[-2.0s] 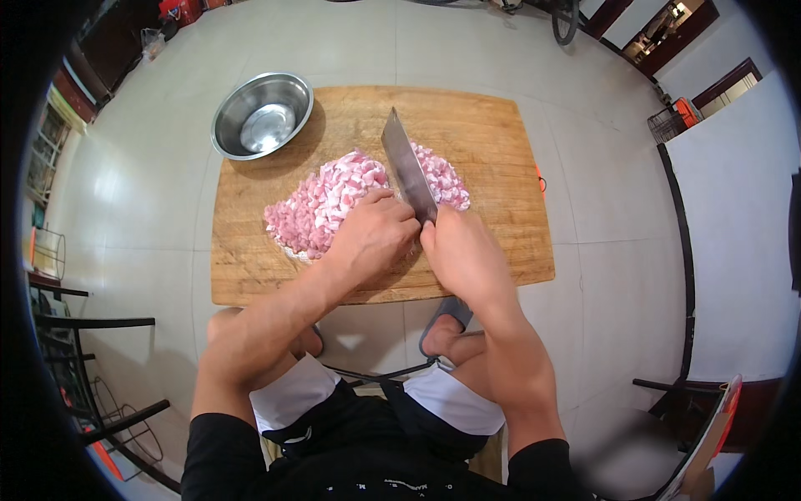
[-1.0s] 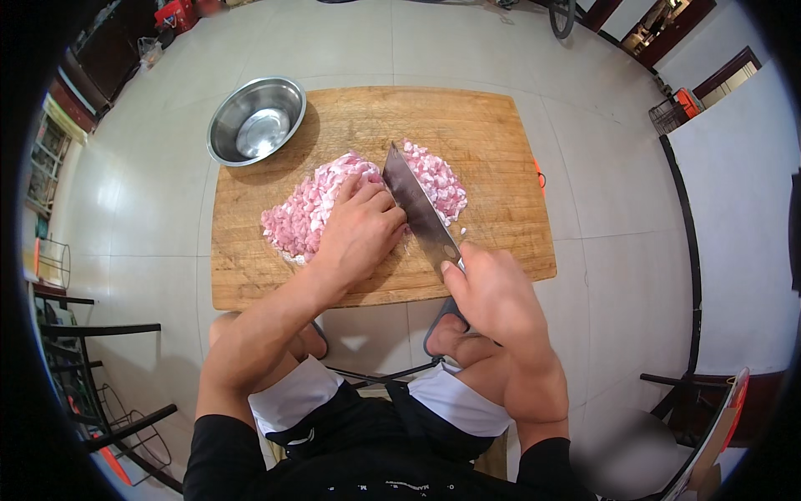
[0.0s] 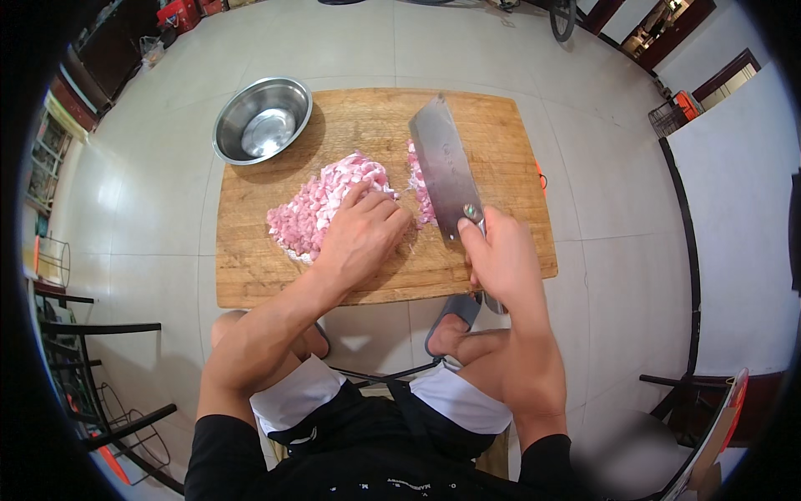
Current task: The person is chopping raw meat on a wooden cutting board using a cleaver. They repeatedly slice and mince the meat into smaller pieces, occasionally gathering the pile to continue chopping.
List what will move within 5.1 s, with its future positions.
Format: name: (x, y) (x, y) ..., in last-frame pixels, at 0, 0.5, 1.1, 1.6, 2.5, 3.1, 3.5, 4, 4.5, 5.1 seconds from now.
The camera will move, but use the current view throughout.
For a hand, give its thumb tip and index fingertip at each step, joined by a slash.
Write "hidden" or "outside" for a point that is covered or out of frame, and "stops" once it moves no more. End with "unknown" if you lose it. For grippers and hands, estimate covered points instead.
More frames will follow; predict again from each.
steel cleaver: (447, 175) (425, 217) (413, 187) (448, 183) (446, 190) (424, 204) (424, 170) (449, 173) (422, 208) (430, 166)
left hand: (400, 228)/(398, 224) (394, 229)/(394, 224) (394, 231)/(395, 225) (394, 227)/(401, 208) (403, 194)/(407, 174) (398, 224)/(403, 214) (393, 227)/(401, 221) (397, 211)/(404, 187) (394, 207)/(389, 199) (391, 223)/(390, 220)
right hand: (461, 222)/(473, 240) (452, 268)/(466, 277) (430, 226)/(441, 237) (465, 221)/(470, 238) (467, 241)/(477, 252) (451, 260)/(462, 267) (444, 199)/(448, 208) (465, 218)/(474, 228) (447, 258)/(461, 264) (451, 199)/(453, 212)

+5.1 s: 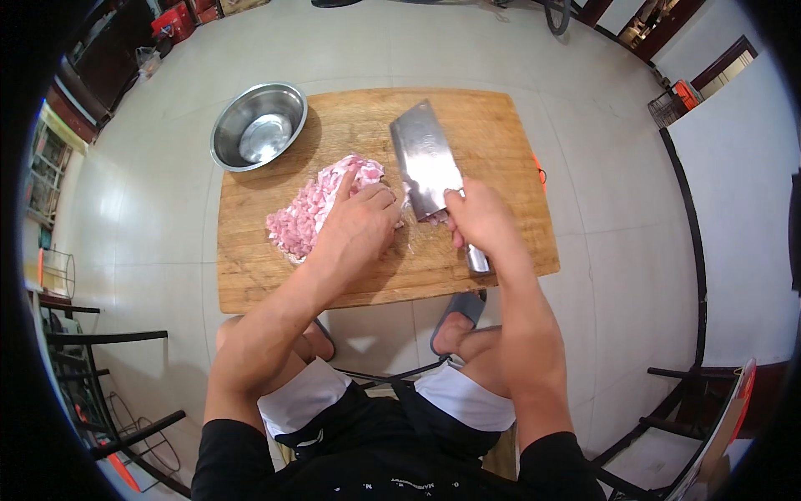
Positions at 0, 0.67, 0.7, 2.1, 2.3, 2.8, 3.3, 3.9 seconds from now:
steel cleaver: (427, 165) (441, 185) (440, 188) (446, 169) (434, 194) (429, 202) (425, 206) (415, 200)
left hand: (389, 224)/(388, 221) (401, 213)/(403, 198) (400, 214)/(403, 198) (392, 219)/(392, 213) (392, 212)/(394, 201) (389, 223)/(391, 208) (394, 222)/(395, 213) (395, 225)/(395, 218)
right hand: (449, 197)/(452, 210) (464, 233)/(475, 243) (464, 234)/(474, 243) (466, 208)/(477, 219) (461, 238)/(473, 247) (457, 252)/(469, 261) (455, 259)/(470, 269) (441, 259)/(456, 270)

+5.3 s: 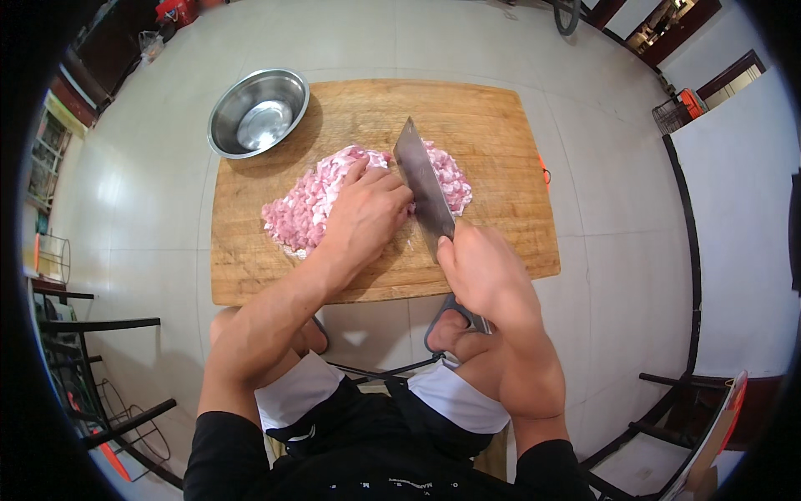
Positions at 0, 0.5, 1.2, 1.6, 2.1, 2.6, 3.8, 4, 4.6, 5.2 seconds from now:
steel cleaver: (423, 188) (417, 155) (417, 165) (437, 147) (425, 194) (420, 193) (404, 152) (419, 151) (449, 173) (428, 190)
left hand: (402, 211)/(404, 200) (400, 218)/(403, 212) (404, 216)/(405, 207) (404, 231)/(406, 215) (404, 224)/(404, 213) (401, 226)/(404, 218) (401, 218)/(399, 218) (401, 220)/(398, 218) (385, 176)/(384, 163) (399, 208)/(399, 200)
right hand: (446, 239)/(456, 255) (433, 193)/(441, 209) (435, 209)/(448, 219) (452, 186)/(456, 204) (450, 247)/(464, 256) (445, 251)/(458, 263) (422, 212)/(433, 221) (439, 190)/(443, 209) (473, 219)/(473, 224) (456, 247)/(466, 250)

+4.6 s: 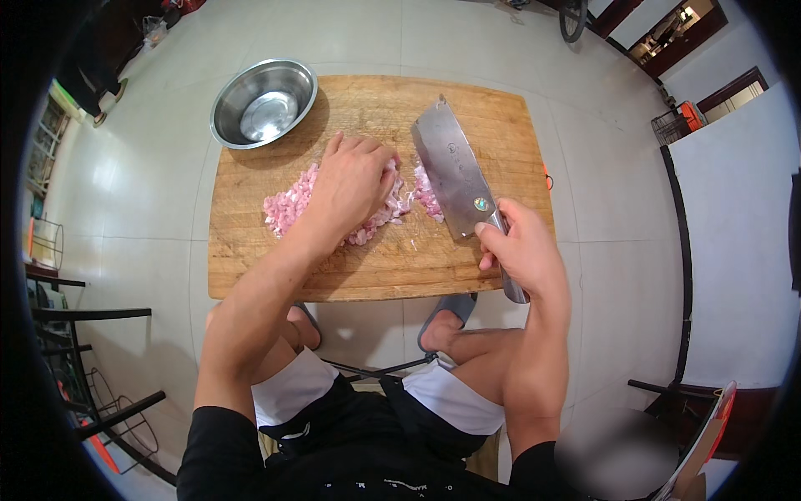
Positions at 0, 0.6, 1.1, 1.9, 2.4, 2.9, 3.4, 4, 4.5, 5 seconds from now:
steel cleaver: (456, 174) (435, 191) (436, 193) (415, 166) (428, 199) (437, 172) (431, 206) (418, 195) (421, 174) (450, 171)
left hand: (390, 174)/(389, 161) (403, 207)/(403, 199) (402, 207)/(400, 203) (403, 216)/(401, 213) (398, 196)/(398, 188) (397, 214)/(399, 207) (398, 222)/(402, 212) (398, 222)/(398, 218) (402, 232)/(402, 228) (404, 186)/(398, 158)
right hand: (478, 221)/(477, 227) (460, 249)/(469, 252) (461, 256)/(472, 259) (434, 219)/(449, 227) (453, 255)/(464, 263) (451, 218)/(456, 231) (459, 261)/(472, 269) (440, 260)/(453, 265) (439, 219)/(448, 226) (466, 211)/(467, 225)

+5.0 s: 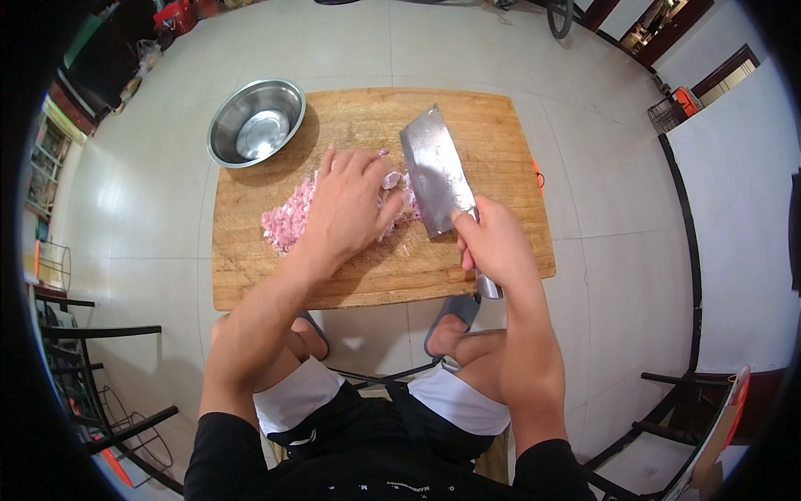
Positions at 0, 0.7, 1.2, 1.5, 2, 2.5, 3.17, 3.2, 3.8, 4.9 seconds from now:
steel cleaver: (438, 175) (428, 184) (422, 201) (403, 181) (427, 159) (423, 191) (402, 192) (402, 190) (417, 169) (417, 208)
left hand: (394, 194)/(386, 166) (387, 202)/(388, 191) (389, 198)/(387, 192) (385, 204)/(386, 195) (386, 219)/(390, 215) (386, 210)/(386, 203) (385, 212)/(384, 207) (386, 213)/(385, 207) (386, 218)/(381, 216) (392, 221)/(391, 210)
right hand: (455, 214)/(459, 228) (450, 238)/(464, 240) (452, 253)/(465, 259) (429, 242)/(445, 247) (445, 194)/(445, 207) (450, 243)/(462, 251) (423, 251)/(439, 254) (422, 245)/(437, 249) (440, 204)/(441, 213) (444, 260)/(459, 270)

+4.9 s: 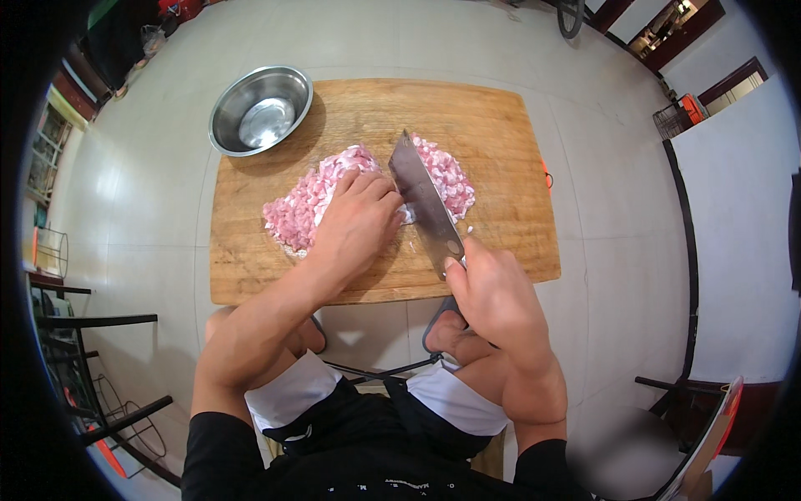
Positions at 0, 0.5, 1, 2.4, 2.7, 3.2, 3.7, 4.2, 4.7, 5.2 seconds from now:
steel cleaver: (425, 204) (407, 170) (442, 160) (415, 196) (406, 160) (432, 169) (417, 204) (404, 168) (439, 156) (438, 191)
left hand: (398, 216)/(397, 205) (397, 219)/(395, 216) (396, 231)/(396, 225) (402, 234)/(396, 232) (400, 236)/(393, 234) (407, 239)/(408, 223) (398, 234)/(398, 221) (399, 232)/(399, 223) (399, 240)/(397, 229) (398, 236)/(401, 218)
right hand: (451, 259)/(466, 270) (425, 228)/(441, 234) (461, 194)/(462, 209) (444, 258)/(457, 268) (426, 211)/(439, 217) (452, 217)/(462, 227) (444, 257)/(457, 264) (424, 226)/(438, 229) (459, 188)/(459, 202) (464, 238)/(477, 252)

